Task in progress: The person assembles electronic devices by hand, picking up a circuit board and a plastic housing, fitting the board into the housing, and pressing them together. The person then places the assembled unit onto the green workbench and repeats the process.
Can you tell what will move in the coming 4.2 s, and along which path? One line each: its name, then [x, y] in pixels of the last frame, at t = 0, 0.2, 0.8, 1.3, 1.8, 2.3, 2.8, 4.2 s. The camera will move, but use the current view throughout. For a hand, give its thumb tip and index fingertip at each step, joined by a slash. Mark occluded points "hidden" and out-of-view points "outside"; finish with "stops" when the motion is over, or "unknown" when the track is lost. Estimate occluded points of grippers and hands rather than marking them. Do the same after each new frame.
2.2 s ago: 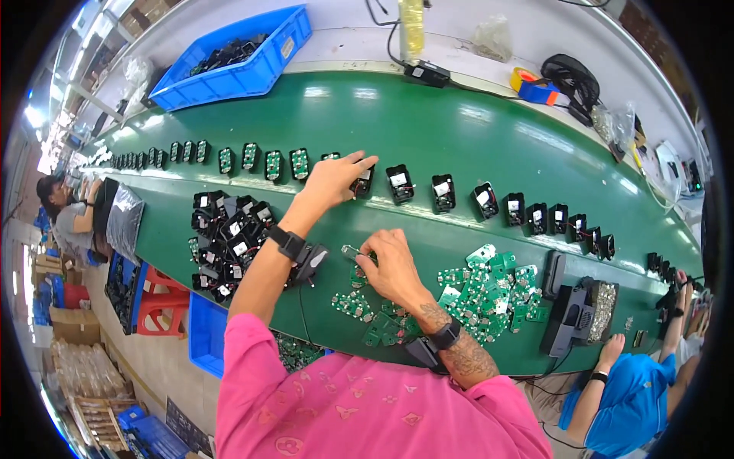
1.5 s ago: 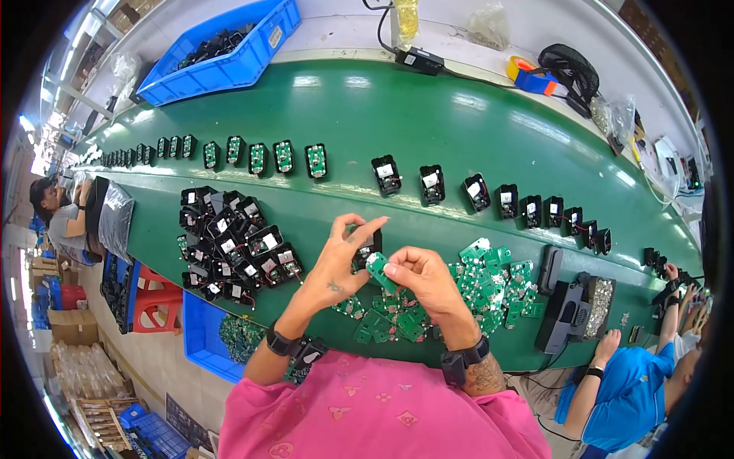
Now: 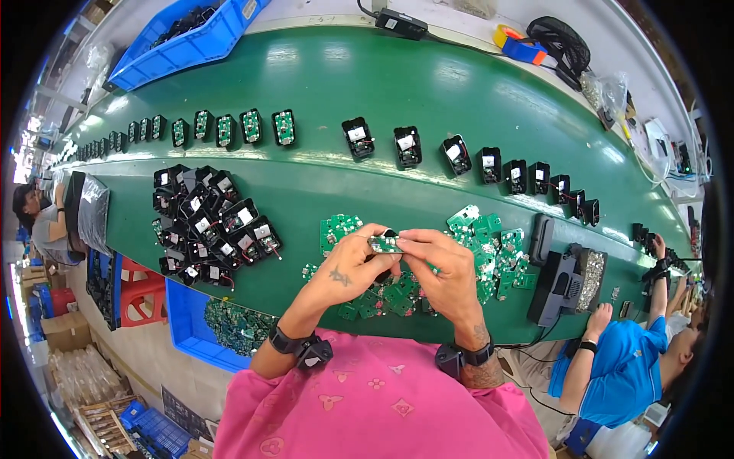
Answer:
black plastic housing: [384, 255] [387, 252] [405, 235] [393, 213] [394, 218] [385, 221] [381, 215] [399, 218]
green circuit board: [385, 243] [390, 242] [401, 245] [397, 226] [396, 236] [393, 234] [391, 217] [398, 226]
left hand: [392, 256]/[394, 260] [396, 263]/[397, 225] [400, 259]/[406, 216] [392, 244]/[397, 203] [383, 249]/[403, 213] [379, 253]/[401, 218] [384, 234]/[386, 196] [384, 235]/[395, 199]
right hand: [409, 256]/[403, 242] [412, 255]/[403, 242] [403, 252]/[399, 238] [409, 238]/[414, 235] [403, 249]/[408, 246] [400, 246]/[404, 248] [407, 222]/[415, 217] [411, 230]/[419, 241]

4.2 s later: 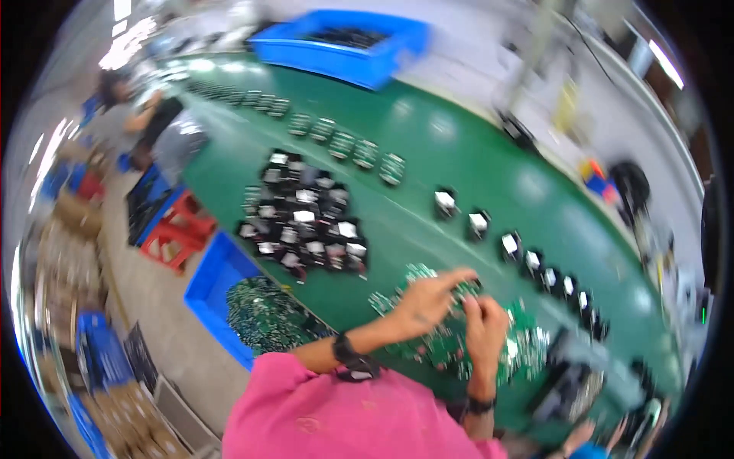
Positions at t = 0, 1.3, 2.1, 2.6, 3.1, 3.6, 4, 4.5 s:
black plastic housing: [468, 287] [430, 235] [425, 179] stops
green circuit board: [464, 293] [429, 235] [425, 178] stops
black plastic housing: [445, 203] [445, 203] [440, 200] [455, 275] [458, 276] [459, 275] [464, 290] [465, 301]
green circuit board: hidden hidden [426, 279] [457, 295] [462, 298] [457, 294] [466, 301] [465, 299]
left hand: [449, 295]/[470, 272] [421, 228]/[430, 215] [438, 220]/[441, 184] [443, 290]/[455, 285] [452, 296]/[460, 288] [452, 300]/[460, 276] [461, 315]/[471, 277] [462, 310]/[471, 283]
right hand: [469, 300]/[470, 310] [441, 257]/[453, 241] [436, 291]/[444, 282] [477, 295]/[476, 291] [478, 296]/[476, 294] [472, 296]/[471, 295] [479, 302]/[481, 300] [470, 306]/[472, 298]

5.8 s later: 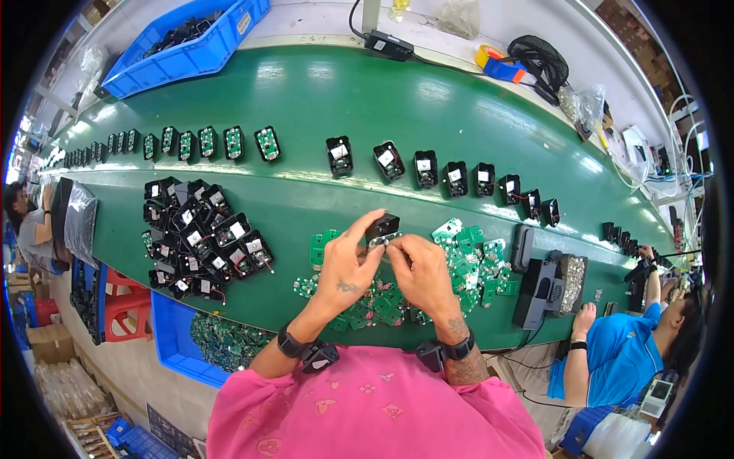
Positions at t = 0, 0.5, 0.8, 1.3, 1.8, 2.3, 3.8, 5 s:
black plastic housing: [383, 227] [378, 223] [388, 227] [399, 239] [392, 231] [383, 233] [289, 144] [280, 142]
green circuit board: [384, 240] [383, 234] [395, 235] [409, 250] [391, 238] [383, 234] [289, 143] [280, 141]
black plastic housing: [339, 156] [339, 156] [339, 156] [339, 156] [339, 156] [339, 156] [339, 156] [351, 215]
green circuit board: hidden hidden hidden hidden hidden hidden [331, 246] [389, 234]
left hand: [380, 247]/[382, 209] [384, 253]/[381, 208] [384, 256]/[381, 209] [386, 257]/[399, 219] [373, 242]/[385, 208] [377, 232]/[377, 209] [286, 142]/[285, 127] [344, 226]/[358, 213]
right hand: [391, 248]/[394, 248] [394, 238]/[399, 230] [408, 235]/[406, 232] [411, 234]/[410, 247] [395, 247]/[398, 260] [394, 239]/[402, 246] [338, 235]/[341, 213] [409, 232]/[406, 237]

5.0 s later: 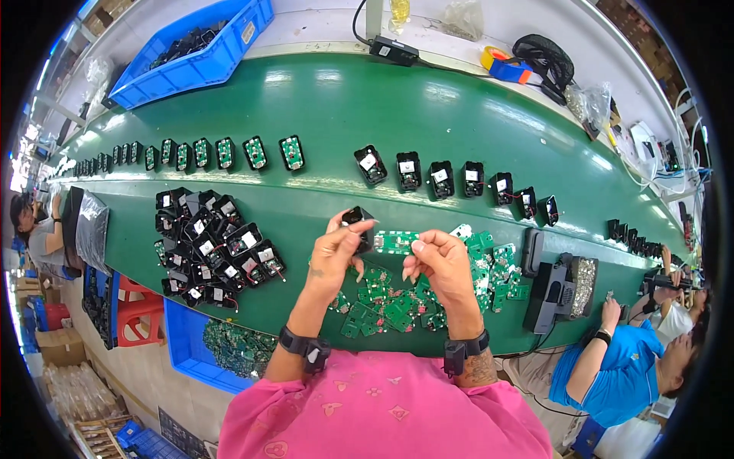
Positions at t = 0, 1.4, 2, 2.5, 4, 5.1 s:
black plastic housing: [357, 227] [389, 236] [387, 234] [387, 241] [391, 256] [378, 255]
green circuit board: [397, 242] [388, 245] [388, 254] [391, 260] [388, 266] [378, 256]
left hand: [353, 235]/[366, 221] [388, 247]/[383, 212] [379, 256]/[383, 223] [379, 262]/[388, 232] [371, 260]/[389, 223] [378, 242]/[380, 224]
right hand: [417, 239]/[415, 244] [401, 250]/[401, 245] [397, 265]/[401, 263] [395, 265]/[401, 264] [394, 261]/[404, 271] [395, 250]/[392, 215]

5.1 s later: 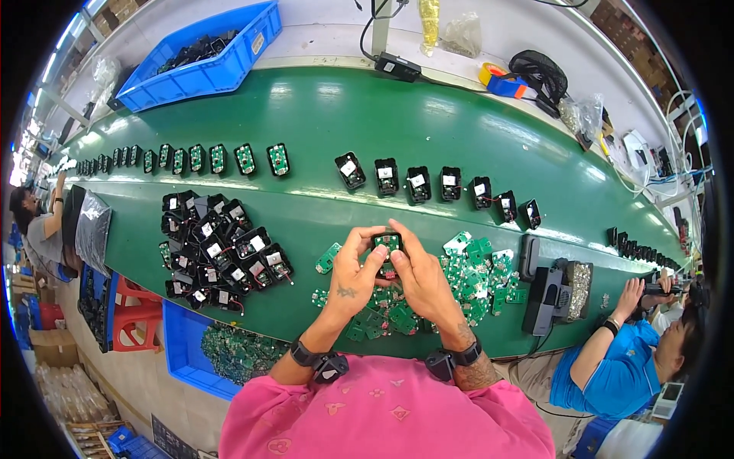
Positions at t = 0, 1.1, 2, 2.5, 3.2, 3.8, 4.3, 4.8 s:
black plastic housing: [387, 249] [307, 178] [311, 157] stops
green circuit board: [387, 249] [307, 177] [311, 156] stops
black plastic housing: [350, 172] [350, 172] [350, 176] [357, 239] [375, 246] [389, 257] [395, 258] [386, 243]
green circuit board: hidden hidden [405, 243] [396, 251] [387, 257] [388, 259] [391, 262] [387, 252]
left hand: [382, 246]/[383, 230] [306, 173]/[303, 162] [357, 191]/[342, 155] [344, 240]/[362, 232] [376, 266]/[385, 256] [391, 271]/[386, 236] [391, 267]/[391, 236] [381, 260]/[377, 222]
right hand: [398, 254]/[395, 221] [353, 208]/[356, 188] [417, 244]/[411, 240] [405, 258]/[400, 240] [398, 256]/[395, 246] [399, 262]/[405, 247] [396, 262]/[397, 252] [402, 261]/[408, 257]

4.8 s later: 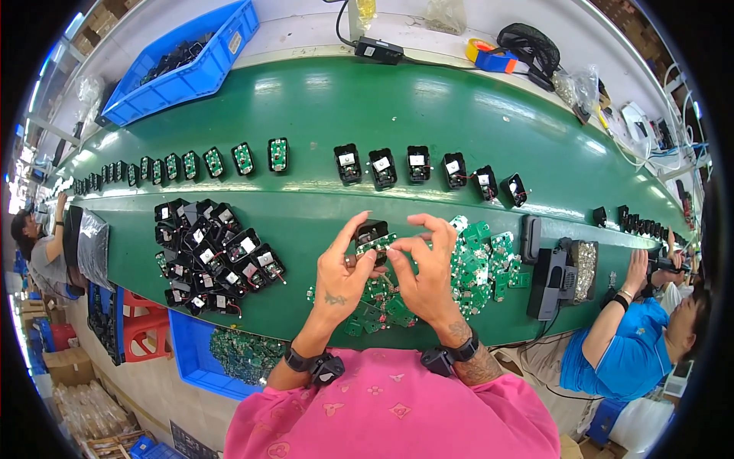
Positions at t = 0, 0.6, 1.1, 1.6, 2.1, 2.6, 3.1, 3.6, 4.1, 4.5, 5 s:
black plastic housing: [372, 236] [373, 241] [373, 242] [376, 243] [381, 239] [384, 239] [396, 240] [394, 245] [389, 241] [368, 238] [290, 175]
green circuit board: [376, 244] [375, 255] [379, 257] [383, 257] [384, 248] [394, 250] [398, 251] [393, 246] [389, 239] [370, 236] [292, 173]
left hand: [371, 253]/[365, 214] [365, 263]/[372, 220] [367, 266]/[376, 227] [371, 266]/[380, 224] [382, 264]/[375, 219] [384, 269]/[381, 229] [380, 254]/[391, 226] [385, 251]/[384, 224] [379, 242]/[379, 223] [359, 241]/[361, 222] [288, 176]/[286, 159]
right hand: [393, 253]/[399, 248] [387, 267]/[390, 263] [388, 266]/[393, 265] [389, 268]/[394, 267] [399, 250]/[402, 253] [397, 255]/[401, 269] [403, 255]/[412, 273] [400, 250]/[409, 256] [393, 242]/[388, 217] [370, 240]/[365, 216] [342, 213]/[342, 193]

